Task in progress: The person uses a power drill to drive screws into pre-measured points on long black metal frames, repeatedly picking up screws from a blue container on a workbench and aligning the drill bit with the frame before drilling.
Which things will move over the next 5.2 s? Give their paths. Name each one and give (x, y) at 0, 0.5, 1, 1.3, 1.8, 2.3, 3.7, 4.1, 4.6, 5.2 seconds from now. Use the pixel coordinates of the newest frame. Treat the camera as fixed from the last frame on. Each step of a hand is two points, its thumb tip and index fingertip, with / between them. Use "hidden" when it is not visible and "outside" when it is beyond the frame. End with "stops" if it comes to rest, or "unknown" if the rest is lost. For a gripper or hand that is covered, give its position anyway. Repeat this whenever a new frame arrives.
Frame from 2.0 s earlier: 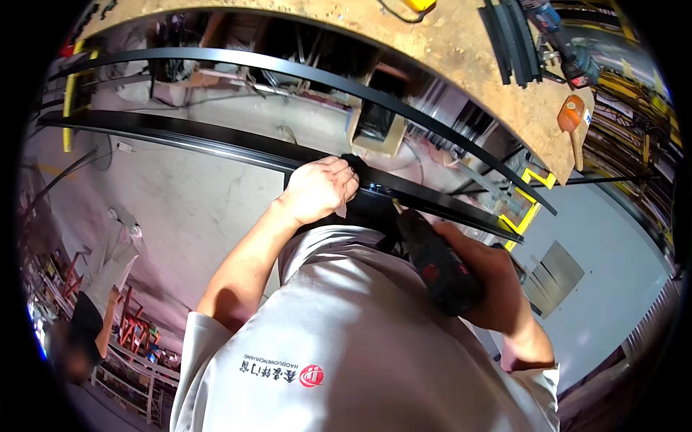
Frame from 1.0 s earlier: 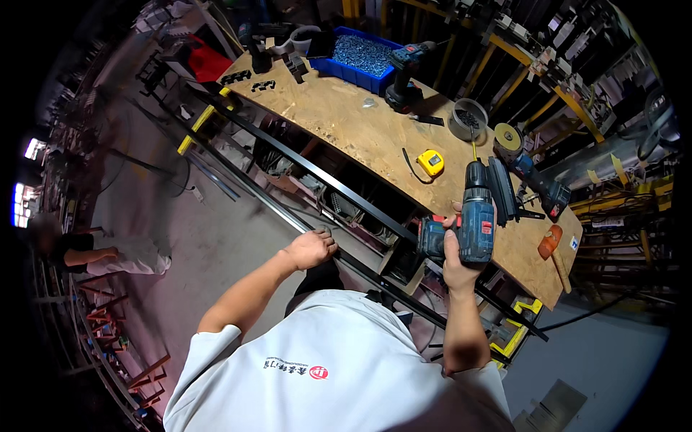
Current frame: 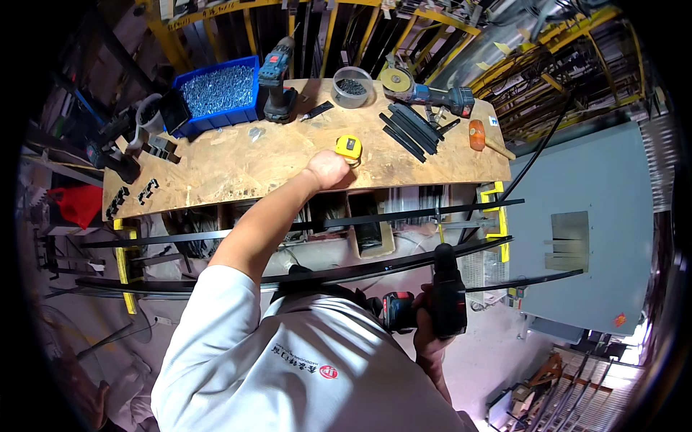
blue-black cordless drill with yellow bit: (443, 296) (408, 309) (375, 333) (361, 336) (266, 351) (227, 334) (228, 352) (206, 362) (218, 364) (228, 380)
small silver screw: hidden hidden hidden hidden hidden hidden (152, 309) (143, 313) (133, 344) (131, 362)
left hand: (341, 175)/(333, 175) (333, 209)/(334, 215) (276, 258)/(285, 263) (279, 262)/(284, 266) (213, 269)/(215, 274) (184, 273)/(189, 276) (136, 301)/(146, 306) (128, 304)/(136, 307) (120, 335)/(128, 338) (121, 354)/(128, 359)
right hand: (422, 311)/(431, 289) (399, 321)/(424, 287) (377, 343)/(383, 308) (362, 348)/(370, 312) (282, 358)/(256, 333) (232, 344)/(211, 313) (241, 361)/(198, 336) (222, 370)/(176, 342) (220, 370)/(186, 349) (237, 381)/(196, 370)

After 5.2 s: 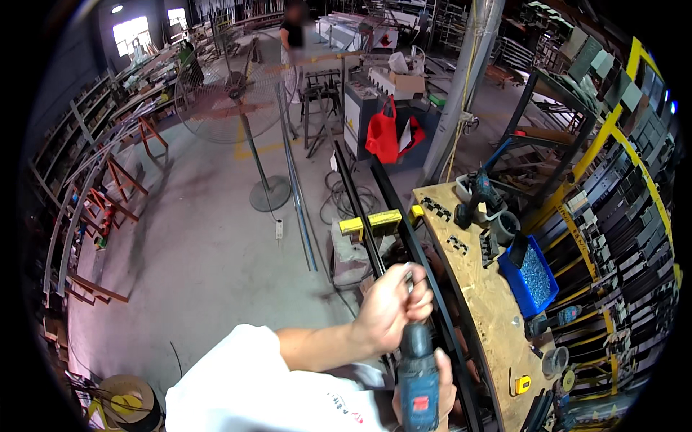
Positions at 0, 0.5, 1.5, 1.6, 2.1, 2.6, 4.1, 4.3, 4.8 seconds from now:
blue-black cordless drill with yellow bit: (418, 383) (404, 365) (408, 366) (410, 367) (418, 378) (397, 395) (417, 366) (419, 372) (414, 405)
long black metal frame profile: (397, 354) (397, 354) (397, 354) (397, 354) (397, 354) (397, 354) (434, 377) (441, 377) (449, 348)
small silver screw: (410, 280) hidden hidden hidden hidden (379, 322) (430, 312) (433, 321) (421, 374)
left hand: (412, 265)/(420, 280) (399, 302)/(403, 306) (405, 297)/(410, 302) (405, 297)/(410, 303) (411, 303)/(415, 308) (390, 318)/(395, 326) (382, 305)/(388, 306) (387, 316)/(391, 314) (392, 341)/(402, 335)
right hand: (400, 386)/(434, 359) (402, 374)/(412, 350) (399, 380)/(423, 343) (399, 381)/(423, 343) (405, 390)/(435, 352) (385, 410)/(412, 374) (399, 375)/(442, 363) (400, 380)/(442, 370) (395, 410)/(433, 401)

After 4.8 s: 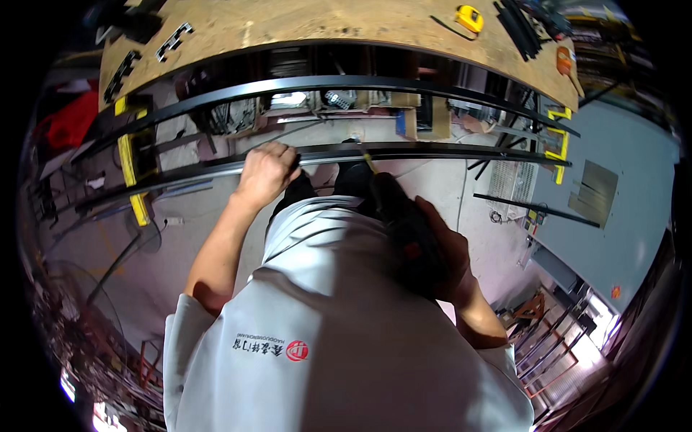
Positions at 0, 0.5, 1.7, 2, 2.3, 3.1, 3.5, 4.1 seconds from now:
blue-black cordless drill with yellow bit: (409, 232) (388, 221) (375, 188) (377, 189) (388, 207) (392, 213) (361, 183) outside
long black metal frame profile: (335, 152) (328, 152) (292, 159) (295, 157) (299, 161) (304, 160) (300, 159) (279, 157)
small silver screw: (362, 150) (341, 154) (346, 158) (344, 158) (351, 163) (348, 164) (335, 159) hidden
left hand: (297, 171)/(291, 157) (300, 171)/(295, 160) (307, 170)/(308, 164) (309, 173)/(311, 164) (307, 177)/(308, 165) (308, 182)/(308, 165) (308, 174)/(307, 168) (253, 170)/(249, 164)
right hand: (403, 262)/(418, 199) (393, 253)/(399, 190) (404, 217)/(384, 156) (396, 221)/(380, 162) (391, 190)/(391, 193) (397, 227)/(375, 182) (400, 209)/(373, 147) outside

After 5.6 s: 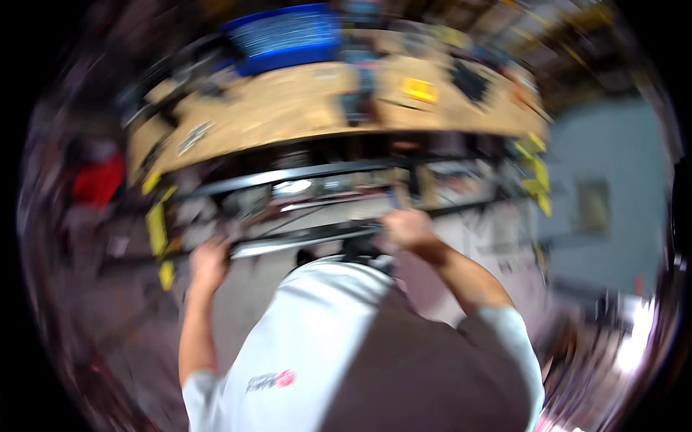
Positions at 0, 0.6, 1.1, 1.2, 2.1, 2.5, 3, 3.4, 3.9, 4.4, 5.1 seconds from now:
blue-black cordless drill with yellow bit: (361, 86) (361, 86) (361, 86) (361, 86) (361, 86) (361, 86) (361, 86) (361, 86) (361, 86) (368, 83) (148, 304)
long black metal frame profile: (335, 232) (342, 221) (353, 223) (356, 224) (313, 238) stops
left hand: (227, 257)/(228, 249) (305, 236)/(301, 233) (306, 234)/(304, 234) (305, 234)/(303, 234) (243, 279)/(233, 268) (236, 253)/(228, 240) (238, 221)/(238, 211) (232, 218)/(242, 217) (265, 226)/(272, 234) (255, 240)/(262, 246) (168, 221)/(169, 223)
right hand: (392, 230)/(384, 222) (464, 214)/(456, 203) (434, 211)/(424, 204) (434, 215)/(425, 205) (297, 51)/(296, 40) (305, 24)/(304, 24) (314, 19)/(320, 19) (243, 103)/(245, 105) (300, 196)/(297, 191) (357, 104)/(366, 90) (228, 280)/(202, 242)

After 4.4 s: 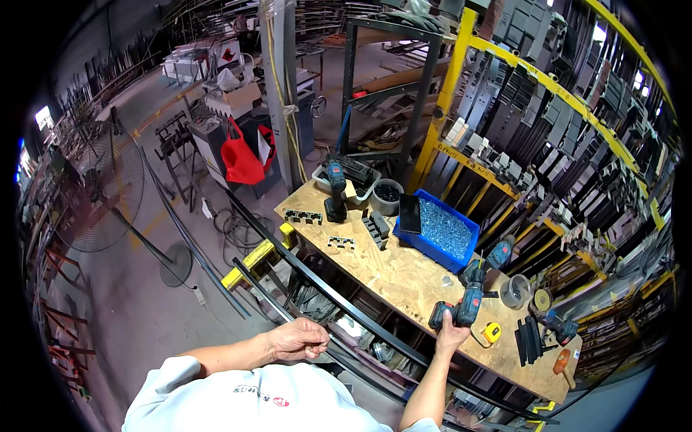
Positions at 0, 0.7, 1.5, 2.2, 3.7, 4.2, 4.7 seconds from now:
blue-black cordless drill with yellow bit: (465, 306) (244, 296) (189, 262) (207, 282) (232, 274) (225, 310) (219, 289)
long black metal frame profile: (394, 396) (394, 396) (394, 396) (373, 385) (386, 414) (390, 419) (390, 421)
small silver screw: hidden hidden hidden (259, 295) (252, 287) (254, 302) (249, 286)
left hand: (323, 337)/(324, 344) (276, 264)/(276, 267) (238, 256)/(239, 258) (234, 273)/(243, 264) (233, 279)/(243, 274) (232, 276)/(239, 273) (234, 274)/(238, 270)
right hand: (446, 311)/(458, 305) (283, 338)/(300, 307) (224, 313)/(233, 286) (214, 321)/(237, 301) (224, 286)/(247, 269) (216, 306)/(240, 292) (220, 283)/(238, 263)

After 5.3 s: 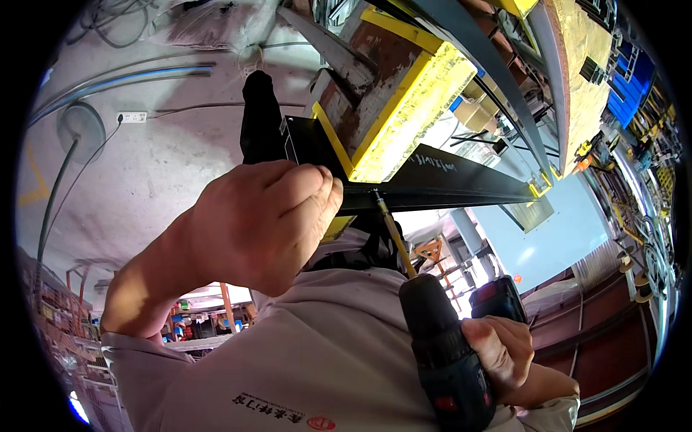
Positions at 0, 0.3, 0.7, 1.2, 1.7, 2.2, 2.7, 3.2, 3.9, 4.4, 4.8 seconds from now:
blue-black cordless drill with yellow bit: (448, 356) (445, 357) (446, 355) (447, 356) (444, 357) (444, 354) (438, 351) (450, 348) (484, 300) (536, 249) (521, 236)
long black metal frame profile: (481, 186) (481, 186) (481, 186) (483, 188) (483, 188) (484, 184) (487, 191) (474, 174) (475, 154) (464, 150) (464, 150)
left hand: (311, 207)/(329, 186) (315, 204)/(332, 185) (316, 200)/(329, 184) (316, 195)/(323, 185) (323, 189)/(316, 187) (318, 193)/(325, 182) (316, 195)/(314, 189) (303, 201)/(321, 177) (358, 195)/(380, 171) (617, 131)/(615, 117) (614, 38)/(618, 32)
right hand: (449, 346)/(470, 312) (445, 354)/(467, 313) (452, 352)/(462, 315) (453, 349)/(459, 322) (458, 347)/(459, 330) (452, 370)/(466, 322) (455, 347)/(456, 327) (455, 345)/(470, 295) (471, 311)/(502, 284) (526, 255)/(547, 240) (513, 246)/(526, 228)

